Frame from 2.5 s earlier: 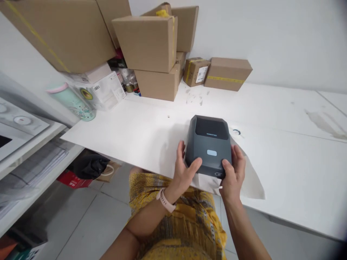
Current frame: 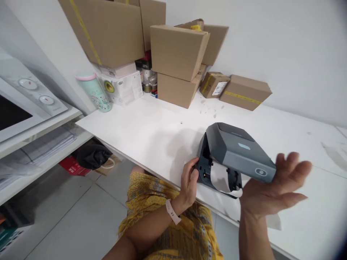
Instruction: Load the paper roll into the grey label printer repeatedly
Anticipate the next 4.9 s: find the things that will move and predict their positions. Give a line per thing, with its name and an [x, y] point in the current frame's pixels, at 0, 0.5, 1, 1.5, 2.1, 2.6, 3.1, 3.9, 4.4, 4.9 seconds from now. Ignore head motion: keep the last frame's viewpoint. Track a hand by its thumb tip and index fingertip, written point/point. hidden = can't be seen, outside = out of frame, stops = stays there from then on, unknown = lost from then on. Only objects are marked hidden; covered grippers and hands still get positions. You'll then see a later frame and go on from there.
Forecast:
grey label printer: [228, 159] [229, 145] [229, 141] [229, 142] [230, 140] [230, 141] [231, 142] [230, 141] [232, 135] [231, 136]
small narrow paper roll: [218, 172] [218, 172] [218, 172] [218, 172] [218, 157] [327, 171] [297, 173] [265, 175] stops
large wide paper roll: [251, 154] [251, 154] [251, 154] [251, 154] [251, 154] [251, 154] [251, 154] [236, 152] [225, 150] [221, 150]
left hand: [196, 169]/[198, 159] [202, 173]/[199, 159] [202, 172]/[198, 159] [202, 173]/[198, 159] [207, 153]/[212, 131] [205, 152]/[212, 134] [205, 152]/[213, 134] [206, 152]/[207, 131] stops
right hand: [306, 197]/[312, 160] [318, 108]/[273, 96] unknown

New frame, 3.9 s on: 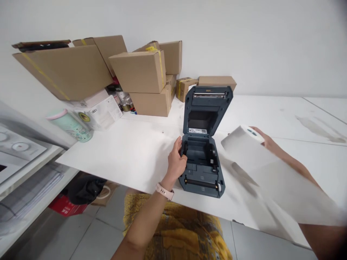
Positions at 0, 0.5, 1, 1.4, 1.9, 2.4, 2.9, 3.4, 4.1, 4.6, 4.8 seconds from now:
grey label printer: [202, 142] [202, 136] [202, 137] [202, 137] [202, 139] [203, 139] [203, 138] [201, 140] [202, 148] [203, 154] [203, 157]
large wide paper roll: [209, 151] [197, 152] [196, 153] [195, 152] [196, 152] [197, 153] [197, 153] [197, 154] [198, 155] stops
left hand: [185, 158]/[181, 137] [184, 158]/[180, 138] [184, 157]/[181, 138] [183, 157]/[182, 139] [184, 157]/[183, 139] [184, 157]/[183, 140] [184, 156]/[184, 140] [178, 132]/[175, 121] [184, 113]/[195, 104] [183, 132]/[194, 118] [183, 145]/[193, 128]

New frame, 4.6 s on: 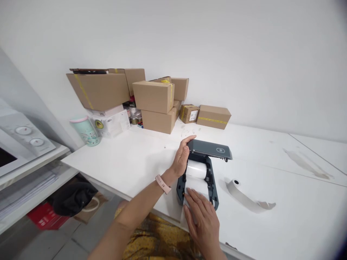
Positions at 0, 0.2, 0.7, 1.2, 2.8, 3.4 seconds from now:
grey label printer: [201, 166] [200, 168] [201, 174] [199, 175] [197, 169] [198, 176]
left hand: [186, 146]/[195, 137] [186, 156]/[195, 144] [180, 186]/[190, 179] [183, 186]/[189, 187] [185, 182]/[189, 184] [196, 212]/[191, 227]
right hand: [188, 207]/[185, 196] [190, 216]/[185, 205] [203, 250]/[196, 237] [219, 193]/[210, 179] [196, 184]/[190, 184] [217, 196]/[203, 191]

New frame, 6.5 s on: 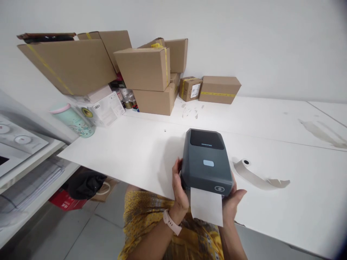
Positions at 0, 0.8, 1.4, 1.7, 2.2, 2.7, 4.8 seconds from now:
grey label printer: [207, 161] [206, 141] [206, 140] [206, 141] [204, 145] [205, 143] [206, 142]
small narrow paper roll: [243, 165] [243, 165] [243, 165] [243, 165] [243, 165] [243, 165] [208, 157]
large wide paper roll: hidden [202, 153] [201, 153] [202, 152] [239, 134] [227, 147] [227, 147]
right hand: [246, 191]/[227, 169] [262, 81]/[227, 90] [199, 149]/[198, 140] [196, 160]/[190, 144] [232, 139]/[231, 120] [226, 151]/[224, 137] [199, 161]/[195, 156]

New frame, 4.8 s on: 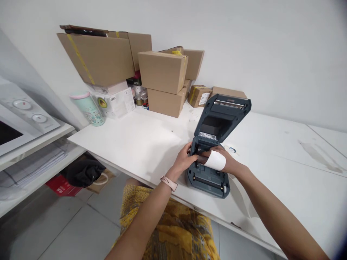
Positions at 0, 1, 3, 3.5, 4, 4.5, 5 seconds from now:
grey label printer: [214, 144] [213, 144] [215, 144] [212, 160] [210, 161] [211, 161] [209, 164]
small narrow paper roll: [214, 159] [204, 160] stops
left hand: [198, 157]/[195, 142] [198, 157]/[195, 143] [211, 216]/[208, 199] [198, 198]/[204, 200] [204, 195]/[208, 182] [199, 193]/[204, 177] [195, 190]/[186, 167]
right hand: [204, 161]/[200, 157] [204, 184]/[199, 171] unknown

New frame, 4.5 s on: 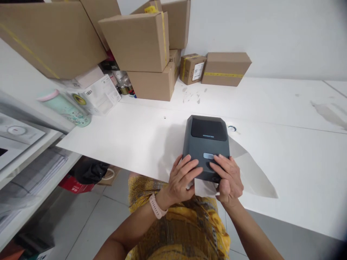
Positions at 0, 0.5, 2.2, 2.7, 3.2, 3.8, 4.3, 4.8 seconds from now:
grey label printer: [207, 147] [206, 149] [208, 139] [208, 127] stops
small narrow paper roll: [201, 147] [201, 147] [201, 147] [201, 147] [201, 147] [202, 146] [203, 147] [320, 140]
left hand: [194, 184]/[197, 169] [190, 182]/[179, 158] [187, 170]/[180, 153] [187, 171]/[180, 153] [187, 171]/[180, 153] [189, 158]/[195, 147] [183, 145]/[190, 149] [181, 139]/[188, 149]
right hand: [223, 181]/[214, 164] [233, 169]/[230, 155] [276, 104]/[249, 84] [257, 45]/[238, 64] unknown

